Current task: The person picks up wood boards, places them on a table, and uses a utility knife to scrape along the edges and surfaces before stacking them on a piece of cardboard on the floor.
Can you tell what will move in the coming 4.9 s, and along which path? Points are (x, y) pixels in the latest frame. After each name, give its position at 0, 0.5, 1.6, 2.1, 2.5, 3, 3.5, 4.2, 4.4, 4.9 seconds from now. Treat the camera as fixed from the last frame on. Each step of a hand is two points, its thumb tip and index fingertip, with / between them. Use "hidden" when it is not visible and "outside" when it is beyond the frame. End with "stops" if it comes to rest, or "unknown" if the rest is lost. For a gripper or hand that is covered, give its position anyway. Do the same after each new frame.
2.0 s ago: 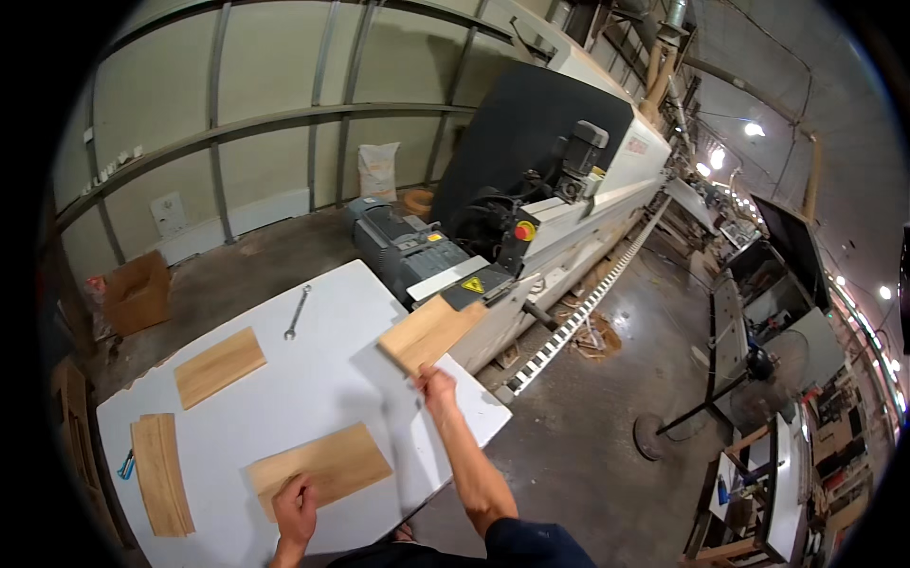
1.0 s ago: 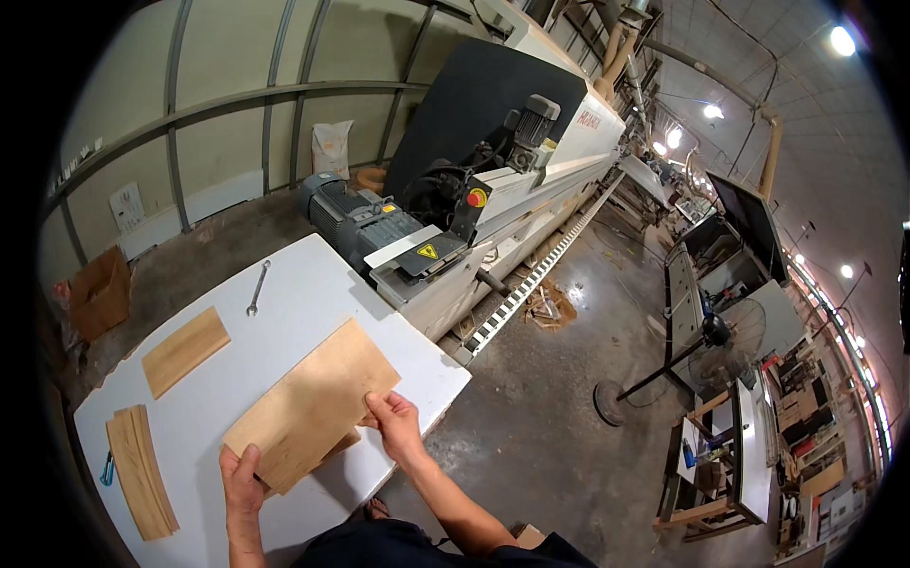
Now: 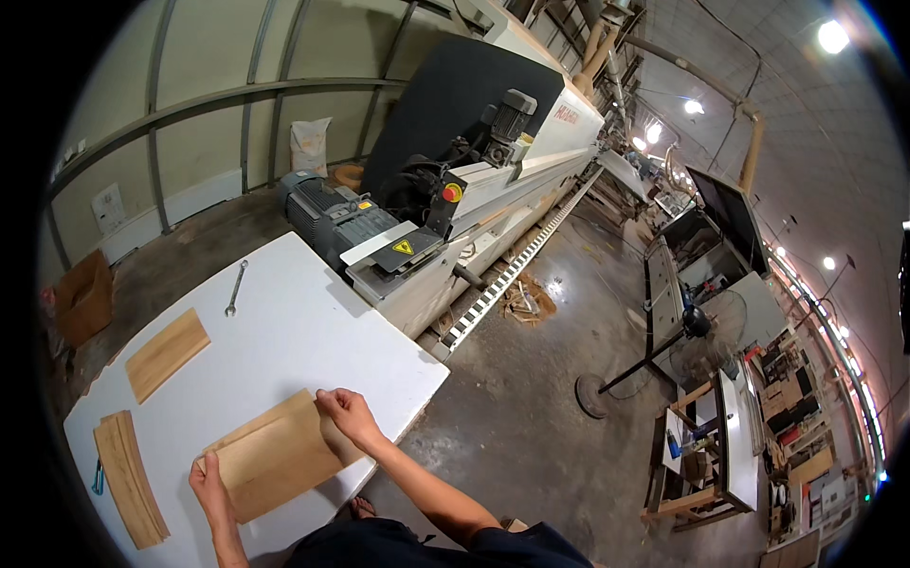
light wood board: hidden hidden (421, 262) (421, 262) (383, 274) (332, 330) (290, 375) (268, 421) (270, 443) (263, 450)
small stack of wood boards: (262, 425) (262, 425) (262, 425) (262, 425) (262, 425) (262, 425) (262, 425) (262, 425) (255, 438) (246, 458)
left hand: (209, 454)/(217, 456) (223, 469)/(220, 464) (229, 477)/(228, 470) (220, 485)/(221, 479) (212, 491)/(201, 481) (263, 434)/(261, 421) (259, 433)/(258, 413) (209, 434)/(214, 441) (212, 441)/(215, 455) (215, 440)/(216, 445)
right hand: (319, 394)/(321, 406) (317, 410)/(325, 395) (315, 414)/(316, 425) (355, 363)/(351, 374) (363, 294)/(357, 305) (334, 389)/(329, 398) (321, 416)/(317, 425) (355, 396)/(348, 389) (351, 378)/(354, 372) (327, 383)/(329, 394)

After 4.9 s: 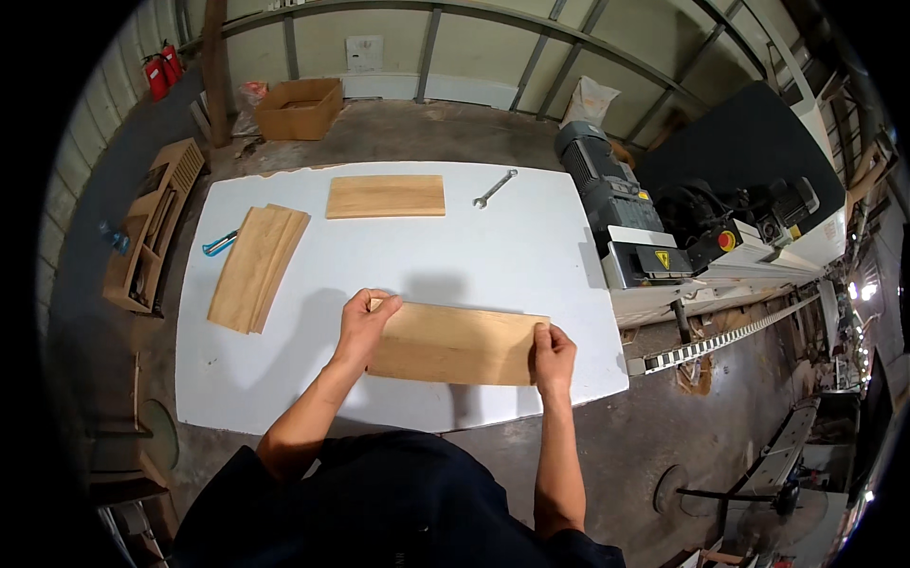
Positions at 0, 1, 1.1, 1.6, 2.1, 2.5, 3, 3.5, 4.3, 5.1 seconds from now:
small stack of wood boards: (456, 348) (455, 317) (454, 319) (448, 323) (444, 326) (442, 326) (441, 326) (434, 319) (476, 474) outside
left hand: (399, 298)/(393, 302) (394, 343)/(388, 311) (392, 343)/(383, 306) (394, 346)/(370, 287) (383, 350)/(365, 294) (374, 351)/(363, 288) (375, 349)/(363, 297) (365, 337)/(367, 307) (417, 410)/(441, 392) outside
right hand: (542, 324)/(533, 333) (504, 351)/(520, 327) (501, 355)/(523, 324) (499, 362)/(523, 325) (500, 364)/(525, 323) (500, 366)/(526, 314) (498, 365)/(520, 318) (482, 360)/(510, 311) (483, 523)/(516, 512) outside

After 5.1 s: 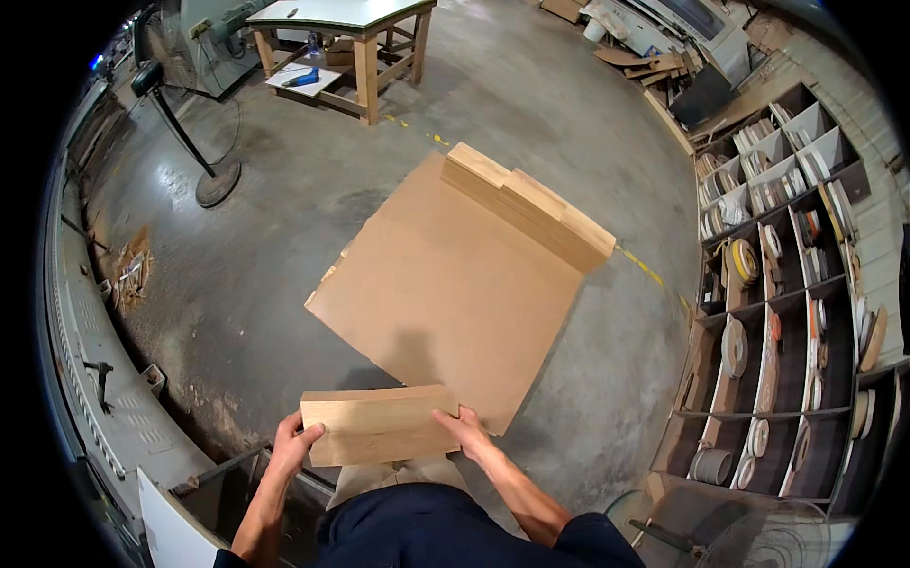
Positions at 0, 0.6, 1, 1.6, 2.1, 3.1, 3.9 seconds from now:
small stack of wood boards: (380, 425) (395, 338) (470, 307) (554, 280) (555, 274) (557, 272) (555, 266)
left hand: (322, 431)/(323, 415) (346, 323)/(350, 317) (431, 283)/(429, 284) (531, 262)/(525, 266) (540, 258)/(532, 261) (538, 261)/(531, 261) (531, 275)/(515, 272)
right hand: (434, 413)/(434, 410) (449, 347)/(448, 351) (512, 325)/(511, 332) (580, 292)/(578, 302) (582, 284)/(580, 294) (589, 280)/(589, 286) (592, 302)/(597, 308)

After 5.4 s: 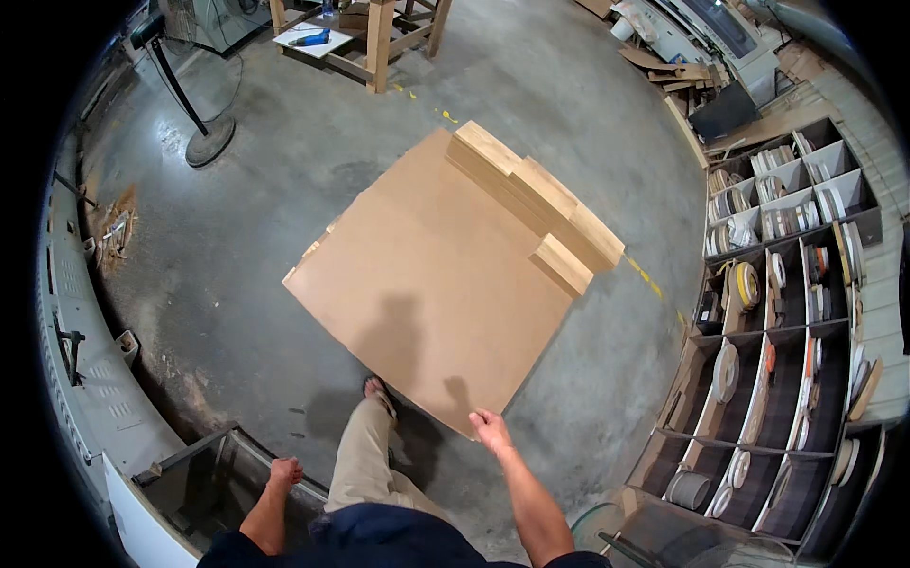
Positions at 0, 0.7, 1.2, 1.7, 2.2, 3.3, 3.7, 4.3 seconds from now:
left hand: (296, 460)/(296, 462) (482, 319)/(476, 325) (535, 254)/(524, 255) (521, 253)/(522, 258) (536, 276)/(531, 250) (510, 231)/(498, 248) (462, 173)/(466, 181) (454, 163)/(457, 172)
right hand: (470, 419)/(474, 415) (562, 346)/(575, 336) (552, 299)/(559, 278) (553, 303)/(558, 280) (575, 295)/(582, 296) (603, 296)/(603, 303) (532, 138)/(531, 150) (479, 136)/(475, 155)

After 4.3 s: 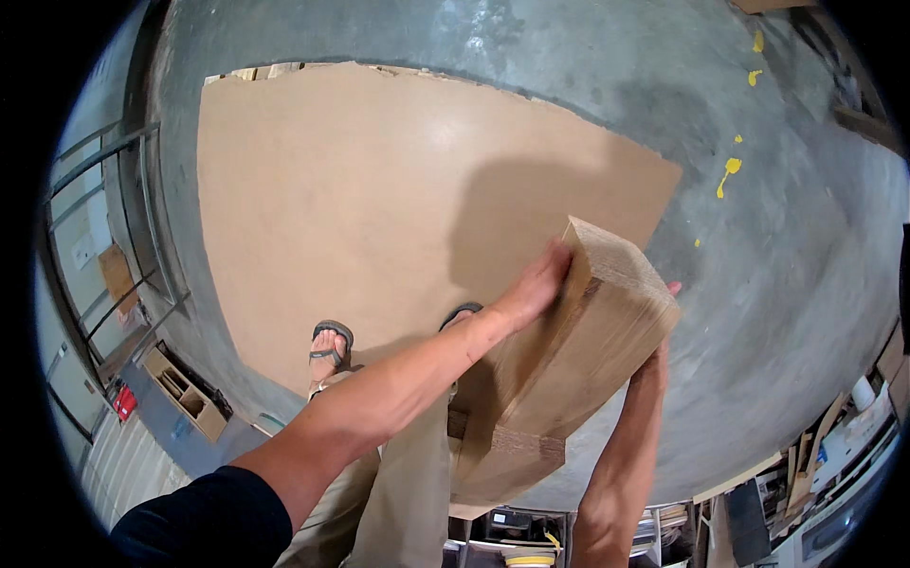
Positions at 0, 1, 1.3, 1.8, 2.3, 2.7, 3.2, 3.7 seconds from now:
left hand: (566, 249)/(567, 246) (496, 344)/(506, 359) (496, 342)/(508, 356) (491, 339)/(502, 348) (286, 322)/(292, 328) (221, 376)/(225, 385) (223, 395)/(230, 395) (179, 366)/(184, 370)
right hand: (674, 287)/(627, 278) (564, 373)/(557, 364) (567, 371)/(558, 364) (581, 378)/(568, 369) (504, 538)/(496, 525) (316, 503)/(312, 496) (308, 481)/(309, 472) (273, 485)/(276, 472)

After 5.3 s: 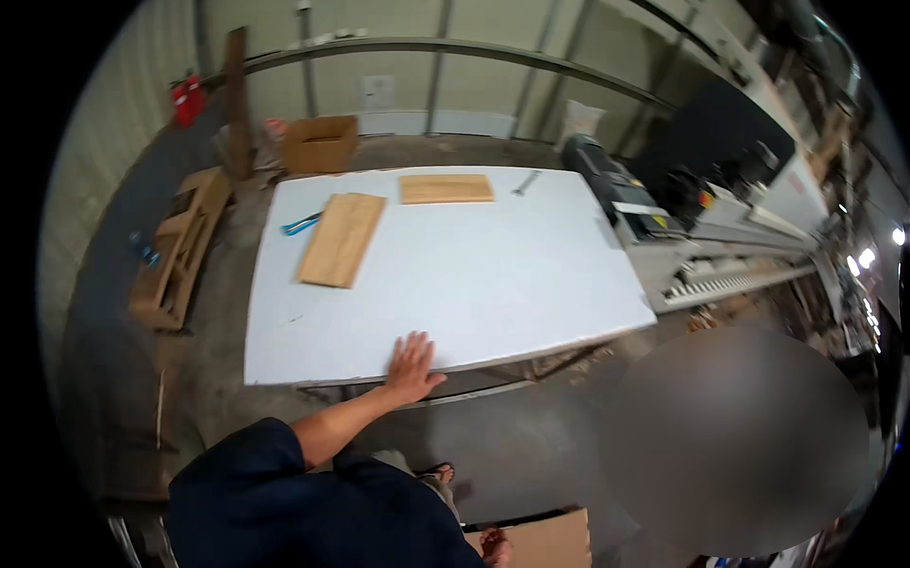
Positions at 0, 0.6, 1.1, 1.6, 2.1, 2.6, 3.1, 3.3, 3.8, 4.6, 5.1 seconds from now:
blue utility knife: (300, 223) (300, 223) (311, 230) (312, 255) (315, 266) (318, 222) (301, 246) (294, 287) (293, 297) (295, 285) (309, 227)
left hand: (443, 377)/(429, 343) (301, 258)/(299, 252) (321, 238)/(319, 228) (331, 260)/(329, 264) (335, 277)/(335, 279) (326, 230)/(333, 223) (323, 254)/(338, 245) (321, 305)/(336, 293) (324, 305)/(340, 296) (328, 299)/(345, 293) (335, 222)/(343, 214)
right hand: (501, 530)/(493, 533) (534, 483)/(528, 486) (386, 319)/(402, 303) (368, 271)/(380, 272) (391, 282)/(403, 277) (359, 283)/(377, 262) (364, 280)/(376, 261) stops

